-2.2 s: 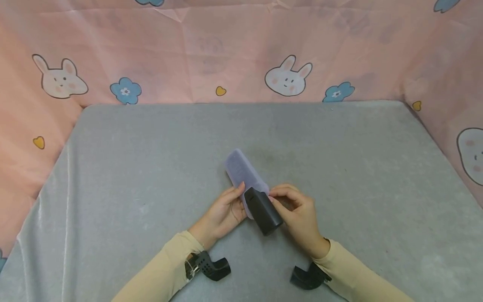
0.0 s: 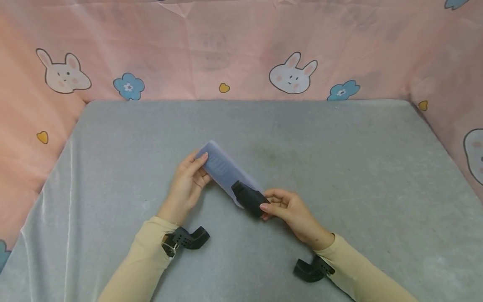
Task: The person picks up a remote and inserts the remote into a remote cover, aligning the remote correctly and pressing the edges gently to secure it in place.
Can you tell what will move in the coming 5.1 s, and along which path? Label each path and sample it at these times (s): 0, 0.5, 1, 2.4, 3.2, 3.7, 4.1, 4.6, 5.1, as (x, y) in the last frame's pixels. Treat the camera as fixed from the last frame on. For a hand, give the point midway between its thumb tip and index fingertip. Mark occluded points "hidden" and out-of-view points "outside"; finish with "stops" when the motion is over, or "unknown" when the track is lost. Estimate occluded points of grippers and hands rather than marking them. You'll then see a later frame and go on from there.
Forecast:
black remote control: (235, 182) (246, 179) (265, 203) (262, 201) (264, 202) (264, 210) (265, 208) (263, 216) (260, 183)
translucent lavender remote cover: (228, 173) (239, 176) (256, 209) (261, 213) (264, 213) (259, 220) (260, 219) (256, 225) (250, 185)
left hand: (217, 153) (222, 163) (256, 201) (273, 204) (272, 204) (272, 210) (273, 211) (274, 215) (237, 169)
right hand: (266, 203) (285, 181) (298, 170) (284, 188) (293, 187) (298, 183) (300, 176) (292, 184) (301, 174)

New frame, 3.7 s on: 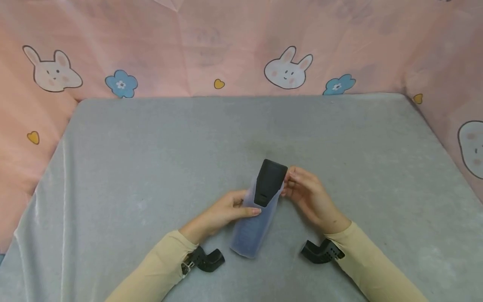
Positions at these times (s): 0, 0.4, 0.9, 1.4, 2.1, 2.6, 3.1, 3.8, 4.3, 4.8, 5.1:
black remote control: (260, 206) (261, 205) (260, 213) (257, 180) (239, 172) (240, 176) (244, 181) (246, 187) (246, 188) (243, 184) (247, 188)
translucent lavender remote cover: (256, 217) (257, 215) (253, 221) (246, 182) (233, 161) (235, 165) (240, 170) (241, 173) (240, 174) (236, 172) (240, 176)
left hand: (269, 207) (269, 207) (270, 212) (233, 167) (239, 164) (241, 166) (245, 171) (251, 179) (251, 180) (245, 175) (248, 181)
right hand: (294, 179) (296, 172) (289, 180) (297, 170) (262, 203) (264, 197) (273, 195) (272, 194) (275, 194) (272, 195) (271, 195)

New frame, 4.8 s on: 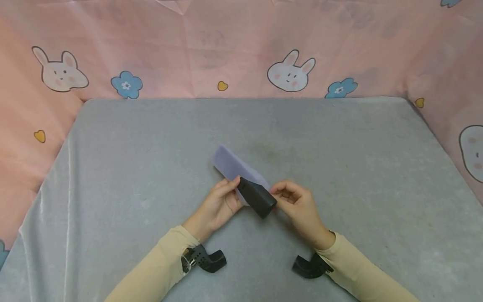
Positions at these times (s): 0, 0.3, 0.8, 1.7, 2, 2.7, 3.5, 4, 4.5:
black remote control: (246, 185) (250, 189) (250, 194) (250, 195) (251, 195) (250, 192) (236, 178) (227, 163) (245, 182)
translucent lavender remote cover: (239, 173) (243, 176) (247, 179) (242, 179) (242, 179) (242, 179) (234, 171) (227, 160) (245, 179)
left hand: (248, 176) (251, 181) (252, 185) (250, 185) (250, 184) (256, 187) (241, 173) (239, 161) (255, 179)
right hand: (274, 195) (273, 196) (271, 201) (273, 200) (273, 200) (273, 198) (277, 204) (266, 206) (275, 191)

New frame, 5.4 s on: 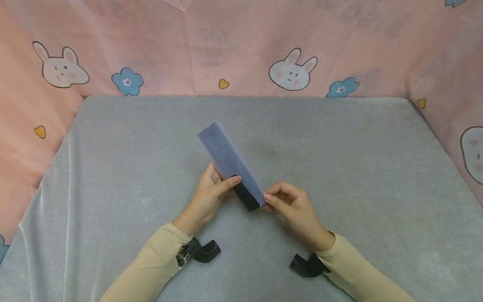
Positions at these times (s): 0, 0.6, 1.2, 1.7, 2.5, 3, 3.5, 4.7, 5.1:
black remote control: (230, 168) (226, 166) (227, 166) (230, 169) (229, 168) (229, 166) (247, 182) (258, 167) (258, 168)
translucent lavender remote cover: (231, 165) (228, 162) (228, 162) (231, 166) (231, 165) (230, 163) (248, 180) (258, 164) (259, 165)
left hand: (243, 168) (237, 164) (237, 161) (241, 165) (239, 162) (241, 161) (258, 182) (261, 188) (264, 191)
right hand: (270, 198) (269, 201) (266, 204) (268, 202) (268, 209) (266, 208) (272, 193) (260, 136) (257, 142)

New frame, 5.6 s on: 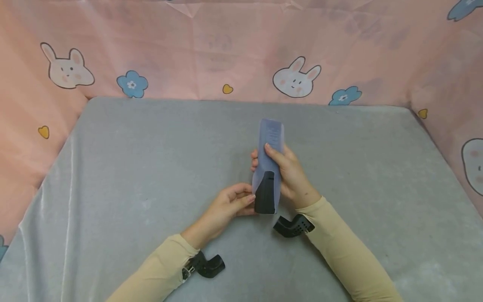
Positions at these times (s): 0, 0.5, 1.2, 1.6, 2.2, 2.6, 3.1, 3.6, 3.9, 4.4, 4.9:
black remote control: (268, 168) (269, 167) (267, 173) (273, 174) (279, 166) (279, 167) (276, 171) (277, 167) (283, 163) (282, 167) (266, 178)
translucent lavender remote cover: (269, 165) (269, 166) (267, 170) (272, 171) (277, 167) (278, 167) (276, 170) (277, 166) (283, 163) (283, 166) (266, 178)
left hand: (264, 196) (265, 198) (265, 202) (265, 208) (260, 212) (260, 207) (269, 208) (264, 211) (264, 212) (268, 214) (272, 199)
right hand: (270, 139) (271, 139) (267, 143) (273, 142) (283, 136) (282, 136) (276, 142) (279, 139) (285, 137) (285, 140) (264, 152)

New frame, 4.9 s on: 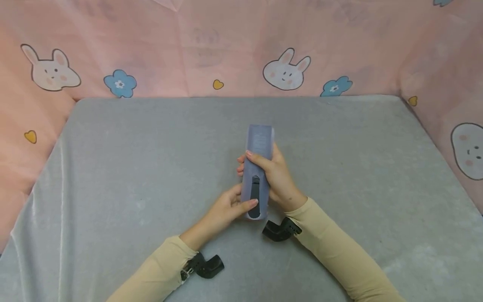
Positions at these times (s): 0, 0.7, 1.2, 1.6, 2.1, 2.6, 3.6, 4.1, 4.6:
black remote control: (258, 172) (236, 165) (214, 153) (215, 154) (213, 153) (222, 158) (256, 174) (264, 183) (262, 183)
translucent lavender remote cover: (258, 172) (236, 165) (214, 153) (215, 154) (213, 153) (222, 158) (256, 174) (264, 183) (262, 183)
left hand: (265, 193) (250, 177) (234, 166) (235, 166) (233, 166) (240, 170) (259, 194) (266, 203) (263, 202)
right hand: (255, 146) (255, 150) (244, 196) (242, 196) (241, 195) (251, 190) (264, 163) (265, 159) (268, 163)

